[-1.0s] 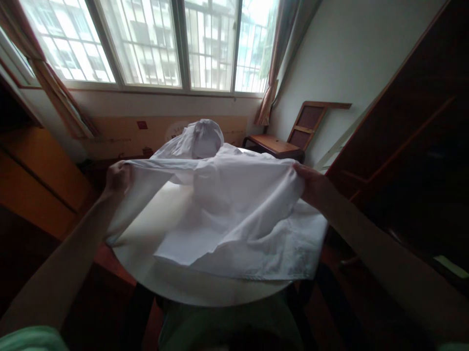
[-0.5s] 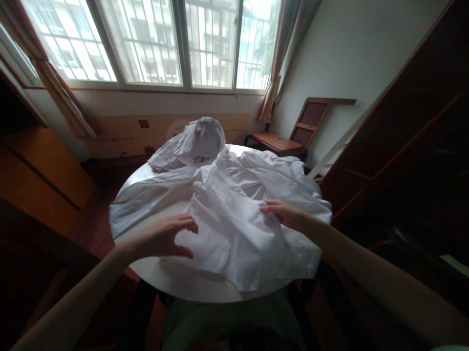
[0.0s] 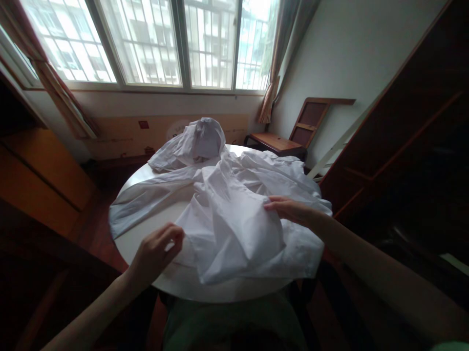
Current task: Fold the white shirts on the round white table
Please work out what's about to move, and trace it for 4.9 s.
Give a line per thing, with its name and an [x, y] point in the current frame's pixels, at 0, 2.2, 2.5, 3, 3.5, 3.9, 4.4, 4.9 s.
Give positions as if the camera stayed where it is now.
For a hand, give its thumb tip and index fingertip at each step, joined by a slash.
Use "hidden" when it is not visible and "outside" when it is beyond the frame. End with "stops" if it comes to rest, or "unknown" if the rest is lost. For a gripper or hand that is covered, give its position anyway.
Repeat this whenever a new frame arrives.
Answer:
white long-sleeved shirt: [234, 213] [220, 212] [219, 209] [223, 207] [228, 205] [237, 207] [230, 211] [226, 211]
left hand: [175, 236]/[176, 240] [108, 233]/[106, 227] [140, 227]/[146, 214] [200, 229]/[203, 230] unknown
right hand: [264, 209]/[261, 210] [232, 138]/[230, 140] [238, 137]/[236, 140] [295, 171]/[297, 170] [321, 206]/[317, 205] [318, 192]/[324, 200] [262, 188]/[260, 187] unknown

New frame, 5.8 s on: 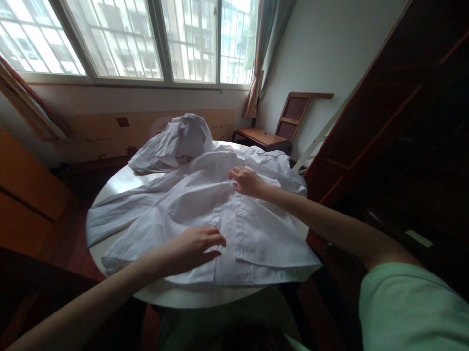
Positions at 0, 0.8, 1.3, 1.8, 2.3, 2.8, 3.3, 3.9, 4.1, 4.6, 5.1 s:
white long-sleeved shirt: [216, 209] [219, 193] stops
left hand: [219, 253]/[225, 247] [223, 205]/[220, 207] [220, 198]/[216, 203] [229, 206]/[220, 206] [223, 205]/[220, 206] [224, 203]/[220, 204] stops
right hand: [235, 185]/[231, 182] [232, 196]/[233, 199] [228, 201]/[232, 205] [231, 200]/[232, 203] [225, 200]/[224, 202] [225, 200]/[225, 201] [224, 201]/[225, 200] [228, 200]/[227, 203] stops

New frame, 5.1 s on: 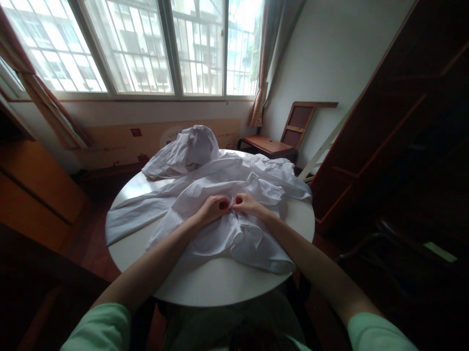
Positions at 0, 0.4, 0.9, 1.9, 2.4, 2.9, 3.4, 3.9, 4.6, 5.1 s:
right hand: [234, 209]/[236, 208] [231, 205]/[234, 206] [232, 204]/[231, 204] [231, 203]/[229, 203] [229, 202]/[230, 204] [231, 203]/[228, 203] [231, 207]/[233, 208] [231, 207]/[233, 205] [230, 200]/[233, 201] [230, 200]/[232, 200]

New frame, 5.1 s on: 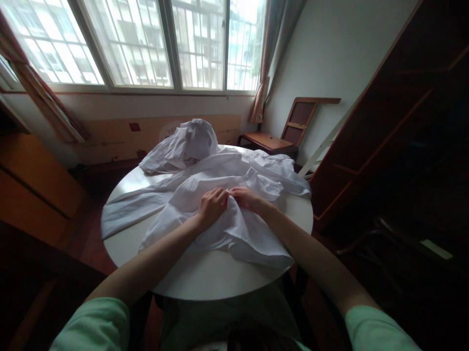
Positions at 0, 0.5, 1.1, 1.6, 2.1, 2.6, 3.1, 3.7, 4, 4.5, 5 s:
left hand: [226, 197]/[227, 198] [225, 198]/[230, 198] [227, 210]/[232, 211] [226, 211]/[228, 204] [228, 205]/[223, 198] [225, 199]/[223, 202] [224, 202]/[224, 206] [227, 205]/[226, 205] [227, 201]/[225, 202] [230, 196]/[226, 198] [230, 196]/[227, 198]
right hand: [228, 195]/[230, 195] [228, 195]/[231, 196] [236, 185]/[238, 191] [236, 198]/[226, 198] [242, 197]/[234, 195] [237, 194]/[233, 195] [240, 199]/[233, 197] [234, 202]/[231, 202] [232, 200]/[230, 200] stops

